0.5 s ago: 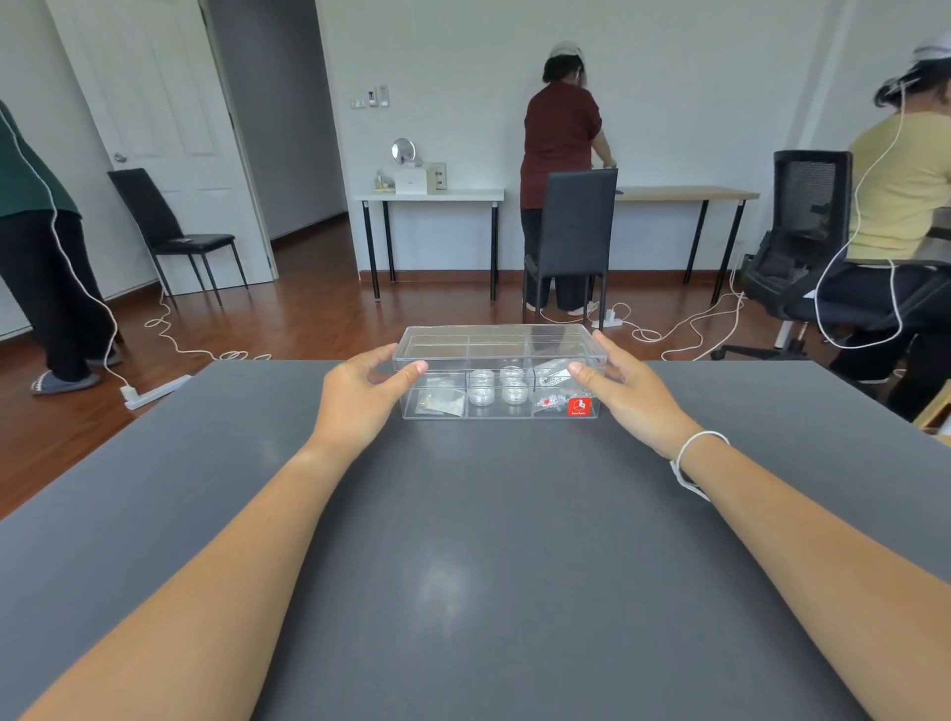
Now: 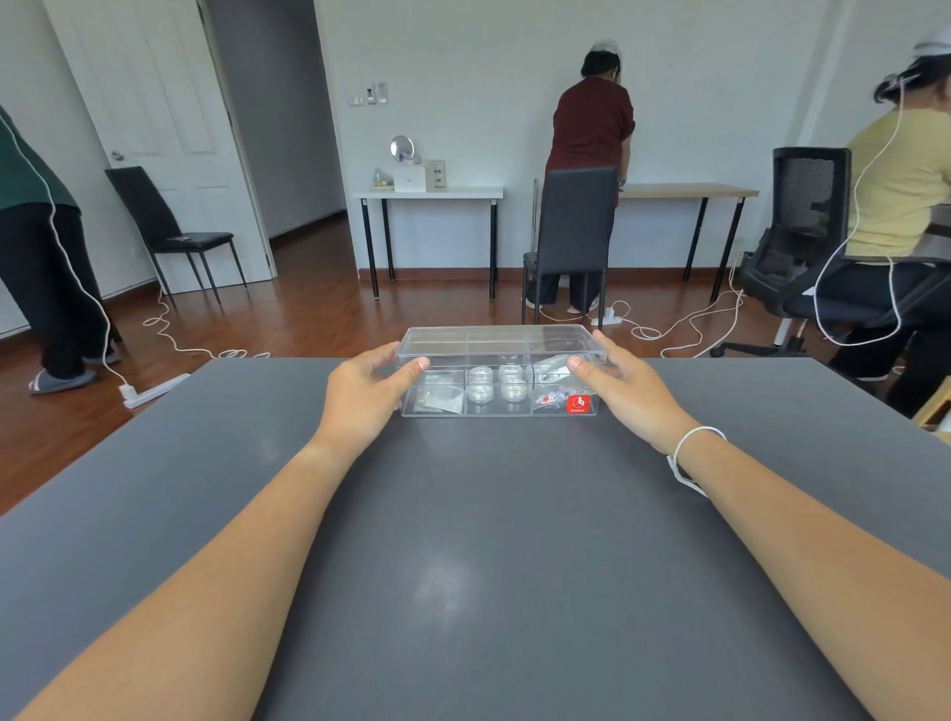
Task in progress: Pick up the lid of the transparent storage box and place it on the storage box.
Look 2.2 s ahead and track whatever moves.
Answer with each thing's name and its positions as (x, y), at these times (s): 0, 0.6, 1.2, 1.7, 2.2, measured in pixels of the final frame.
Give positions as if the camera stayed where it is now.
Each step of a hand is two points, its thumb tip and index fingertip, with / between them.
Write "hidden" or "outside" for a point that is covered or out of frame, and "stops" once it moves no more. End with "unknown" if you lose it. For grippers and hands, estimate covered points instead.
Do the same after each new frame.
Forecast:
left hand: (424, 357)/(404, 338) (422, 368)/(402, 347) (424, 378)/(415, 355) (426, 381)/(422, 352) (428, 385)/(418, 353)
right hand: (570, 356)/(591, 323) (569, 370)/(590, 333) (569, 379)/(589, 337) (574, 382)/(596, 340) (573, 385)/(597, 341)

